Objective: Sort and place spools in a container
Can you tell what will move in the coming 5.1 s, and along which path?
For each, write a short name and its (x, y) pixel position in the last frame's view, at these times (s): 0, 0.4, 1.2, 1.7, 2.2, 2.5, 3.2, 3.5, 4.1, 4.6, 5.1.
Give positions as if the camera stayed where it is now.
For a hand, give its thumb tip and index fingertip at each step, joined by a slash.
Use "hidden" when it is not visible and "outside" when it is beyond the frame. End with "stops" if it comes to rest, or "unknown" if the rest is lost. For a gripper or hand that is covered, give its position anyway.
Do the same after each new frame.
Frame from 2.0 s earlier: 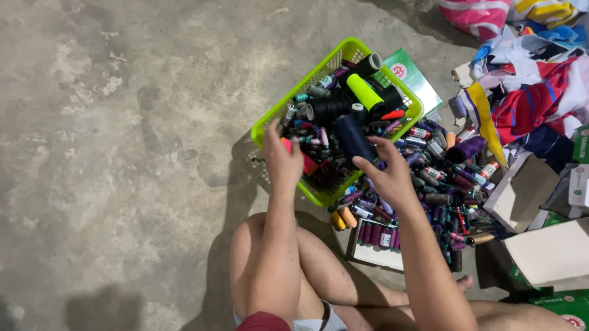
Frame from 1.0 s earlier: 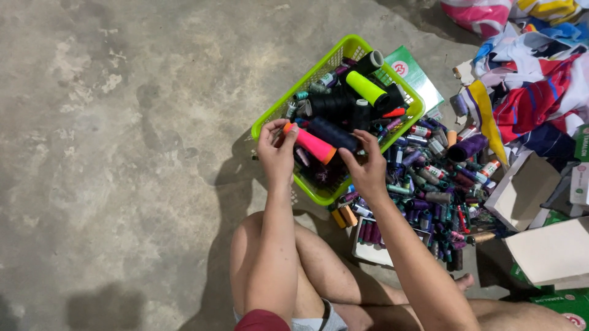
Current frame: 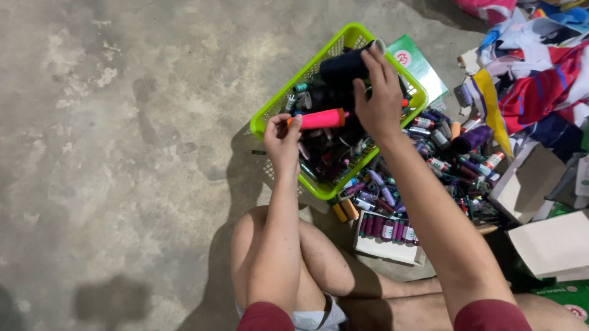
neon pink thread cone: (318, 120) (335, 130) (332, 145) (321, 159) (321, 146) (340, 134) (330, 120) stops
left hand: (297, 117)/(291, 119) (312, 116)/(301, 113) (255, 121)/(264, 120) (234, 131)/(246, 129) (241, 126)/(251, 127) (243, 126)/(252, 126) (249, 124)/(259, 124) (251, 123)/(260, 124) (284, 116)/(295, 117) (347, 147)/(349, 130) (342, 148)/(342, 129)
right hand: (358, 82)/(358, 62) (340, 141)/(341, 123) (336, 154)/(347, 152) (330, 167)/(334, 165) (315, 156)/(320, 140) (337, 133)/(348, 117) (321, 165)/(319, 159) (342, 133)/(347, 107) (321, 174)/(324, 161) (343, 153)/(352, 137) (356, 142)/(356, 133)

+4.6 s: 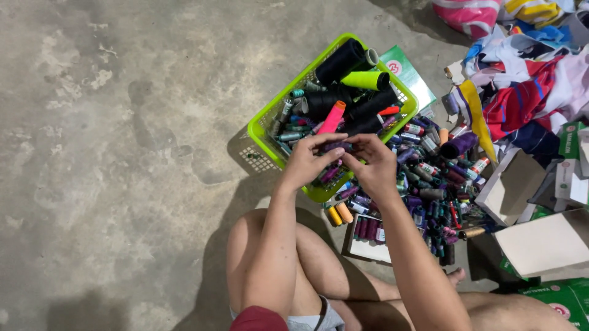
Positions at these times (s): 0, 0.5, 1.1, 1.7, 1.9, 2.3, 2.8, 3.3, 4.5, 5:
small purple thread spool: (338, 146) (341, 141) (394, 120) (442, 187) (442, 211) (542, 253) (481, 302) (470, 308) (443, 291) (400, 234)
left hand: (345, 148)/(347, 132) (340, 149)/(340, 131) (333, 141)/(335, 138) (369, 156)/(362, 128) (426, 225)/(441, 188) (407, 250)/(412, 250) (445, 310)/(444, 265) (479, 328)/(482, 314) (447, 310)/(445, 293) (389, 240)/(389, 229)
right hand: (341, 154)/(349, 139) (354, 144)/(354, 135) (399, 131)/(408, 123) (450, 205)/(464, 196) (449, 227)/(461, 219) (547, 271)/(555, 263) (493, 314)/(500, 301) (439, 309)/(443, 291) (443, 302)/(442, 284) (459, 266)/(454, 266)

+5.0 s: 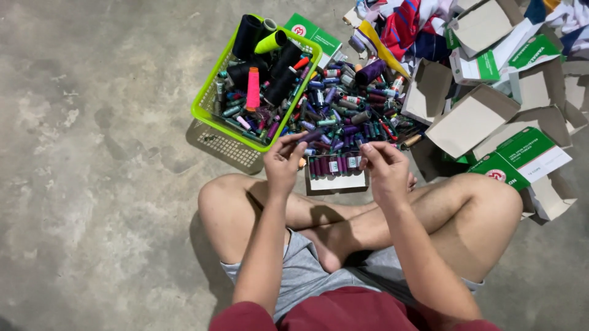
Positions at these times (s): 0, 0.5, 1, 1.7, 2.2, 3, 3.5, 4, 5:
small purple thread spool: (311, 136) (287, 133) (319, 138) (348, 150) (333, 157) (326, 150) (326, 149) (326, 150) (362, 183)
red and black thread snips: hidden hidden hidden hidden hidden (388, 128) (395, 127) (404, 126) (398, 192)
left hand: (305, 143)/(302, 135) (296, 137)/(291, 130) (325, 143)/(321, 128) (345, 171)/(341, 143) (331, 156)/(333, 149) (325, 148)/(325, 142) (324, 148)/(324, 142) (325, 147)/(324, 142) (359, 181)/(360, 171)
right hand: (366, 146)/(363, 148) (284, 96)/(285, 71) (330, 135)/(329, 132) (361, 149)/(359, 152) (345, 154)/(343, 154) (383, 138)/(394, 131) (412, 115)/(411, 112) (409, 114)/(407, 115) (364, 192)/(367, 176)

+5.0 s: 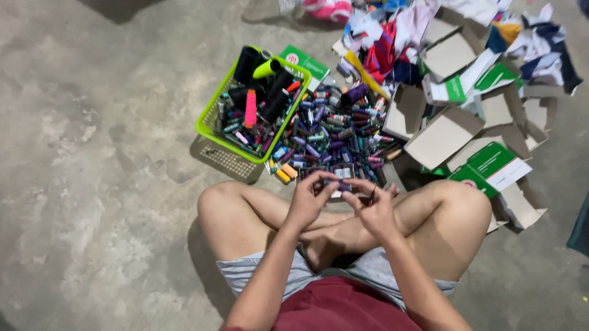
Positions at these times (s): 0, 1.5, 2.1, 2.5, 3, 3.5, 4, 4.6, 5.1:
small purple thread spool: (341, 186) (374, 194) (348, 151) (335, 153) (333, 154) (322, 149) (328, 150) (332, 153) (331, 153)
red and black thread snips: (373, 194) (420, 209) (389, 159) (377, 153) (377, 153) (357, 164) (344, 160) stops
left hand: (337, 184)/(338, 175) (343, 232)/(344, 201) (336, 160)/(337, 143) (337, 162)/(337, 140) (331, 161)/(324, 134) (316, 156)/(318, 142) (323, 159)/(323, 143) stops
right hand: (343, 194)/(345, 180) (384, 201)/(381, 188) (358, 154)/(355, 144) (347, 153)/(343, 147) (348, 153)/(341, 154) (346, 165)/(347, 157) stops

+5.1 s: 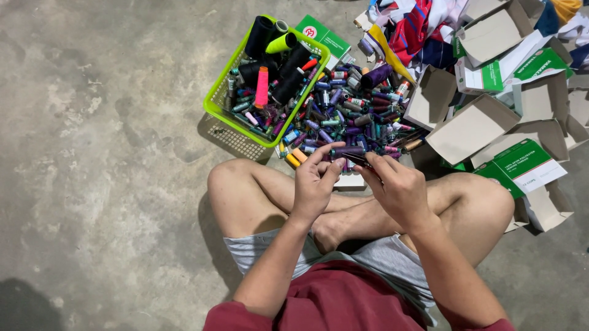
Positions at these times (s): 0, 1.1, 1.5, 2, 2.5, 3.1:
small purple thread spool: (347, 152) (352, 157) (347, 157) (344, 158) (357, 161) hidden
red and black thread snips: (360, 161) (378, 165) (373, 163) (372, 133) hidden hidden
left hand: (341, 161)/(343, 143) (346, 166)/(348, 149) (340, 168)/(343, 150) (336, 167)/(339, 150) (320, 151)/(323, 138) (313, 152)/(317, 145)
right hand: (360, 167)/(365, 156) (371, 150)/(370, 145) (351, 173)/(358, 147) (372, 130)/(385, 116) (355, 166)/(356, 158) (316, 185)/(323, 175)

